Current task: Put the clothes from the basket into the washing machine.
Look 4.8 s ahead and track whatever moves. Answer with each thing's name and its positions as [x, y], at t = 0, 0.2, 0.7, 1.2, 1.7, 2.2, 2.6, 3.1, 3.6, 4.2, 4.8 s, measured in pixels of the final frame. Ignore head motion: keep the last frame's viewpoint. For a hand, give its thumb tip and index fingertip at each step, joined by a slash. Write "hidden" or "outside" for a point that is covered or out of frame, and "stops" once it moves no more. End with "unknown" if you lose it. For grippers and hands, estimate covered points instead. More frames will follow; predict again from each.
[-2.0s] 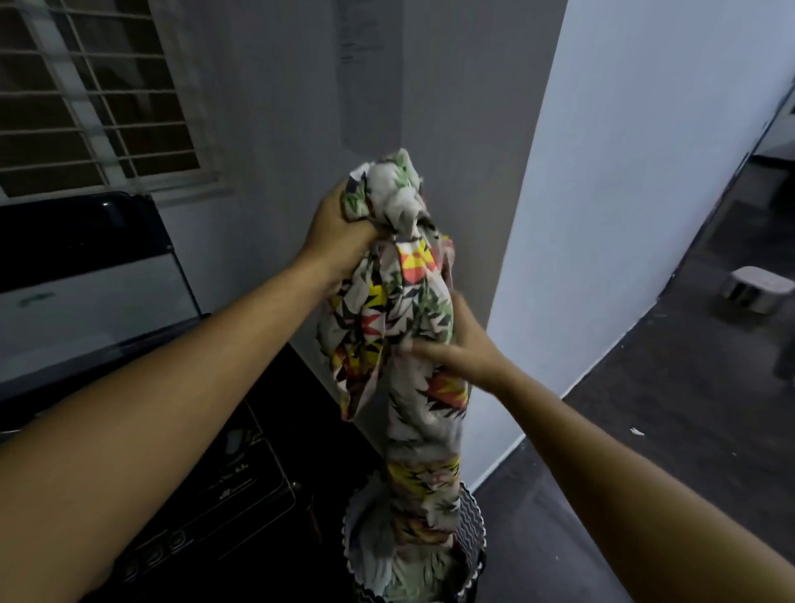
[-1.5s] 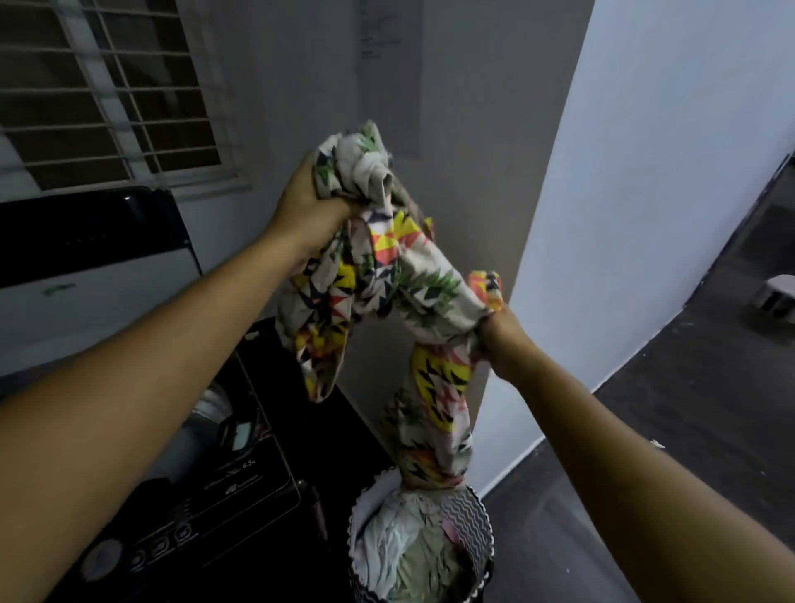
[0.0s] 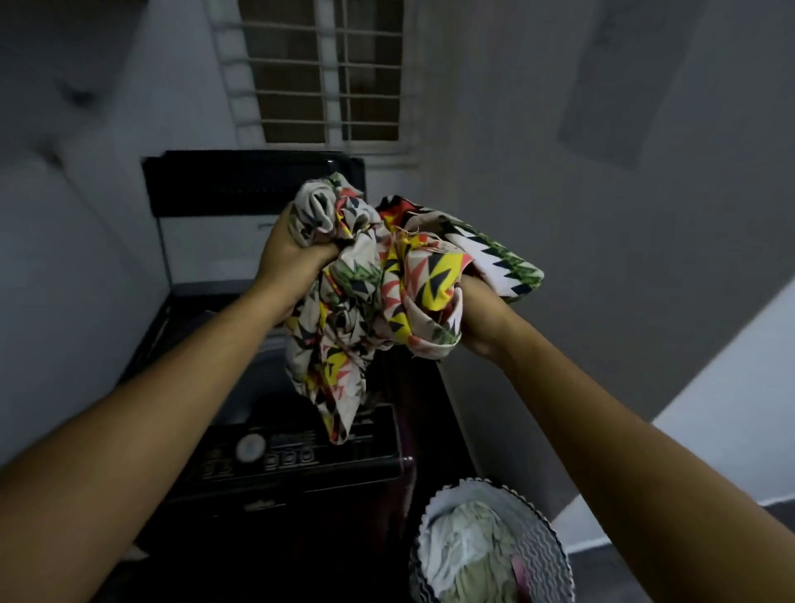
colorful geometric patterned cloth: [379, 286] [309, 293] [286, 385] [283, 429] [287, 422] [287, 422] [287, 422] hidden hidden hidden hidden
pale green and white sheet: [470, 555] [470, 555] [470, 555] [470, 555] [470, 555] [470, 555] [470, 555] [470, 555] [473, 547] [501, 552] [530, 539]
left hand: [350, 240]/[331, 202] [273, 245]/[250, 222] [254, 360]/[245, 333] [238, 422]/[239, 421] [265, 362]/[273, 355] [424, 360]/[431, 349] [516, 437]/[520, 430] [482, 511]/[477, 500] [451, 549]/[456, 547] [476, 544]/[483, 544] [530, 577]/[504, 505]
right hand: [425, 277]/[404, 276] [336, 272]/[319, 268] [310, 370]/[305, 374] [286, 392]/[293, 395] [302, 357]/[309, 354] [468, 376]/[474, 370] [566, 474]/[559, 468] [527, 538]/[524, 530] [487, 573]/[488, 574] [532, 557]/[527, 553] [544, 511]/[539, 507]

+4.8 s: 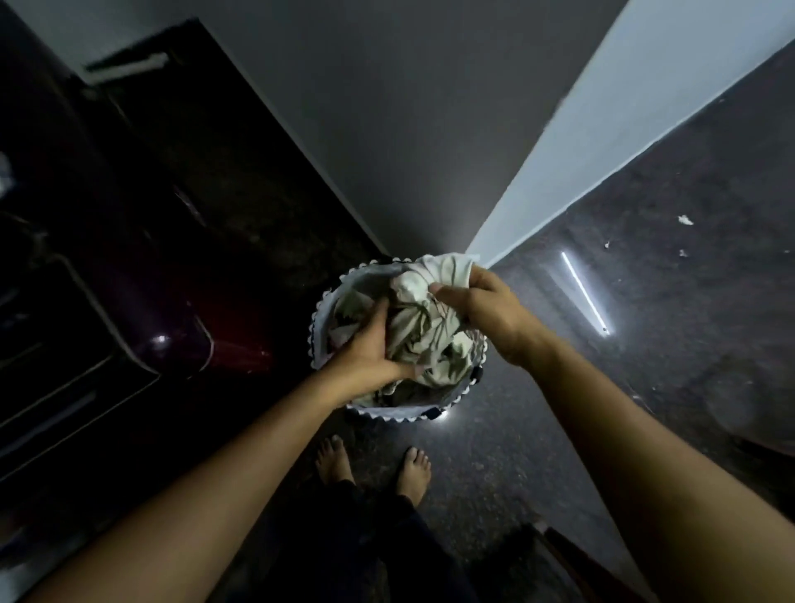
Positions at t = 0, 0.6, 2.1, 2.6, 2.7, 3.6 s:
pale green and white sheet: [426, 326] [546, 277] hidden hidden hidden hidden
left hand: [433, 370]/[389, 294] outside unknown
right hand: [435, 290]/[428, 286] [765, 45]/outside unknown

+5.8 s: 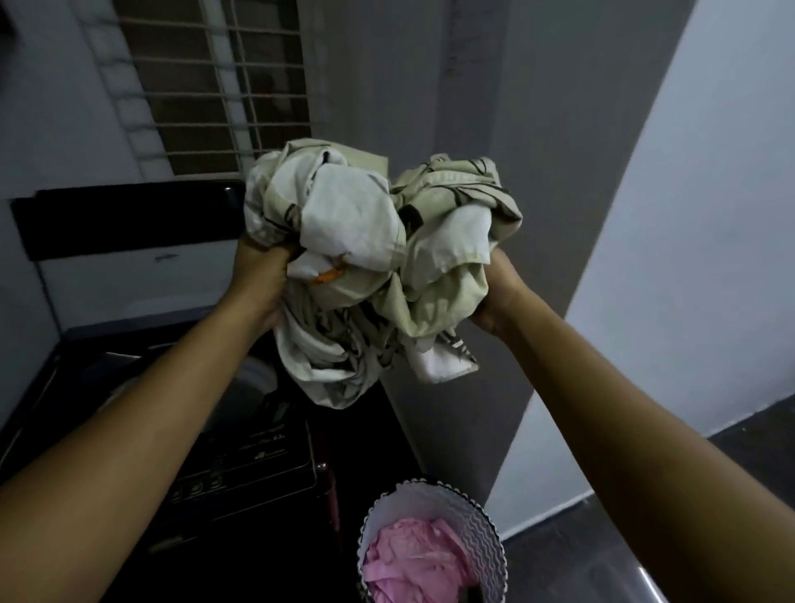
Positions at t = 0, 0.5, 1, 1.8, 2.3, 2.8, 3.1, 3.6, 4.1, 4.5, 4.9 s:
pale green and white sheet: [373, 261] [163, 283] [165, 384] [211, 438] [207, 438] stops
left hand: [304, 230]/[297, 214] [90, 253]/[90, 243] [131, 365]/[109, 344] [181, 462]/[199, 421] unknown

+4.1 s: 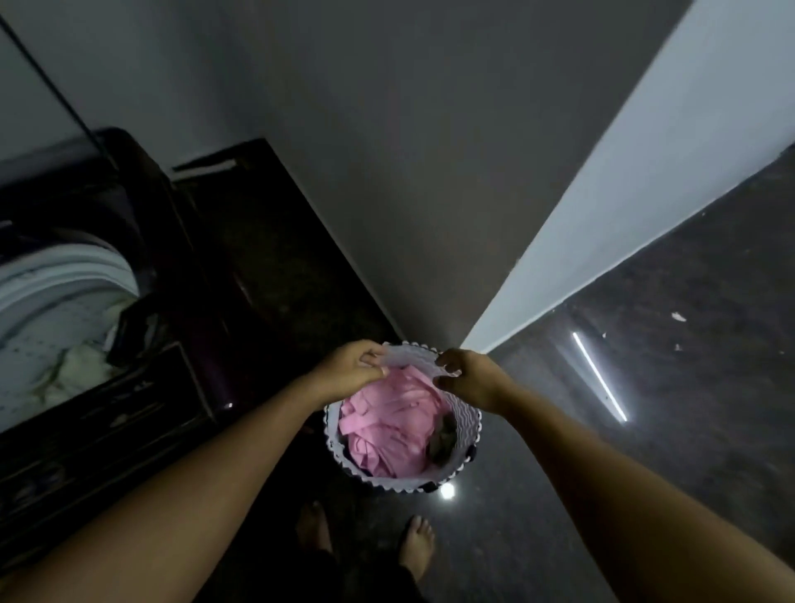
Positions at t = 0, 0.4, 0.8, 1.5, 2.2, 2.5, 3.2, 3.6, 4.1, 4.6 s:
pink satin cloth: [391, 423] [391, 423] [393, 415] [399, 406] [445, 397] [453, 328] [509, 125] hidden hidden outside
left hand: [381, 375]/[383, 357] [389, 410]/[378, 399] [377, 440]/[372, 396] [412, 416]/[411, 399] [414, 398]/[383, 312] [480, 366]/[428, 281] outside unknown
right hand: [436, 384]/[440, 367] [413, 430]/[418, 416] [395, 438]/[403, 421] [412, 412]/[414, 400] [500, 349]/[476, 329] [528, 264]/[476, 221] [533, 209]/[557, 113] unknown

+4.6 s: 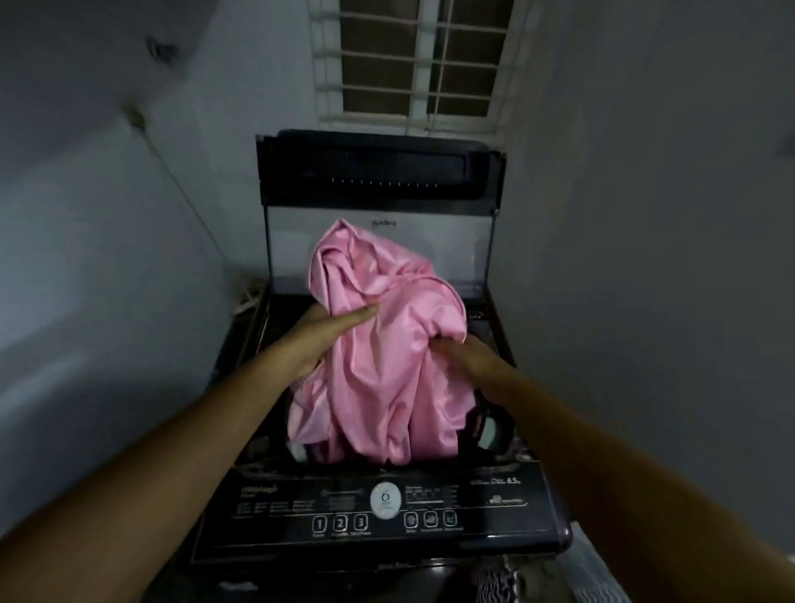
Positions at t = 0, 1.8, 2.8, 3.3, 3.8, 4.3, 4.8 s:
pink satin cloth: [383, 348] [388, 422] [381, 405] stops
left hand: [378, 313]/[370, 301] [376, 420]/[361, 392] [706, 549]/[696, 523] [591, 598]/[586, 584] outside/[509, 555] outside [593, 581]/[601, 581]
right hand: [429, 345]/[427, 353] [410, 413]/[410, 392] [748, 590]/[731, 560] outside outside [585, 591]/outside outside/[602, 597]

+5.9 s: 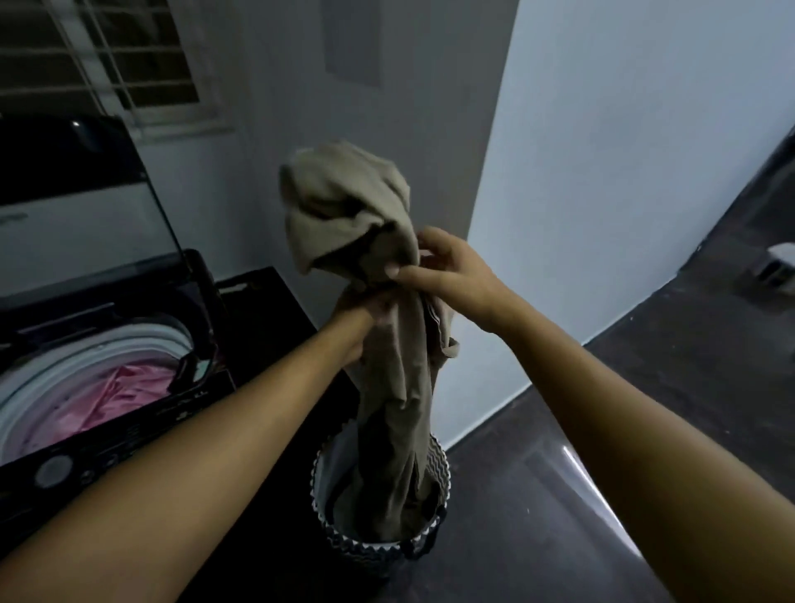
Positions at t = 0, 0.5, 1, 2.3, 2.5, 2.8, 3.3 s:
khaki trousers: [385, 323] [385, 286] [410, 273] [199, 176] [63, 194] outside [38, 373]
left hand: [395, 291]/[393, 290] [348, 167]/[372, 200] [397, 229]/[329, 152] [91, 142]/[59, 116] outside outside outside
right hand: [390, 270]/[394, 246] [430, 276]/[422, 265] [429, 160]/[415, 149] [299, 135]/[290, 124] [152, 116]/[144, 133] [37, 122]/outside [122, 315]/[129, 321]

